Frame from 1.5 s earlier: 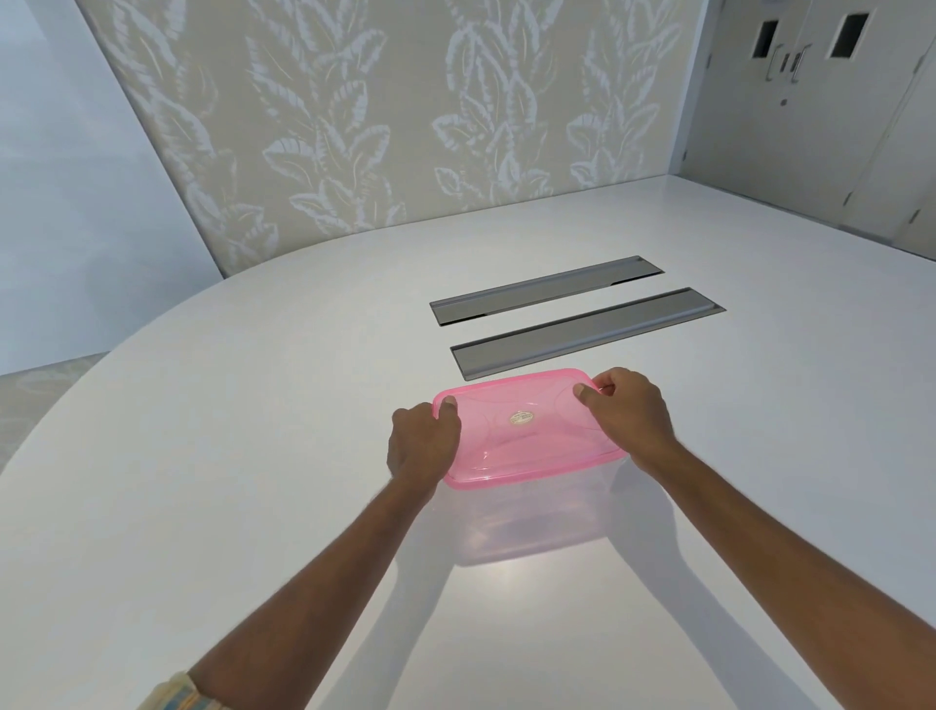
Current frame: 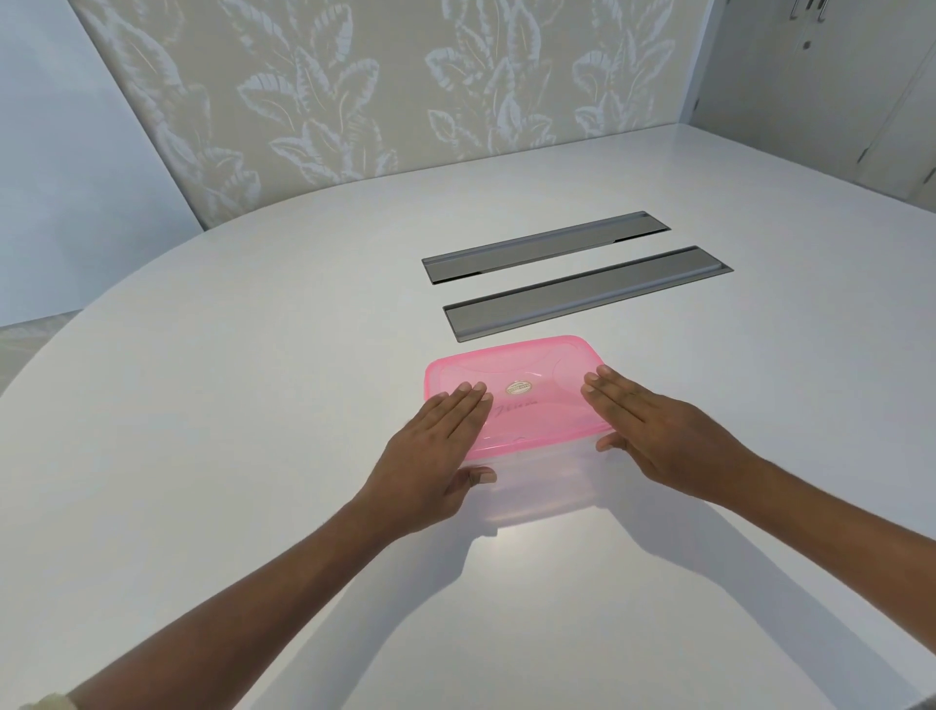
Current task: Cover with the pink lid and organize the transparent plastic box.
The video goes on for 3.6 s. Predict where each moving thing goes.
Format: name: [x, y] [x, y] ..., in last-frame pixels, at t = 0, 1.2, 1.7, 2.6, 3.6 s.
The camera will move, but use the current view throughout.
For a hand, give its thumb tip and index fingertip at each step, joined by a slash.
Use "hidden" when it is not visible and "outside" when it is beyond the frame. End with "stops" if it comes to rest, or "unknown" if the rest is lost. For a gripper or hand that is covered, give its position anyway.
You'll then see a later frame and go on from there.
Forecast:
transparent plastic box: [532, 471] [548, 453] [532, 461] [528, 460] [529, 478]
left hand: [494, 465]/[481, 395] [436, 439]/[466, 368] [435, 425]/[462, 379] [429, 426]/[466, 380] [427, 362]/[421, 391]
right hand: [604, 427]/[595, 383] [434, 464]/[465, 407] [465, 454]/[467, 422] [442, 458]/[457, 427] [585, 328]/[594, 366]

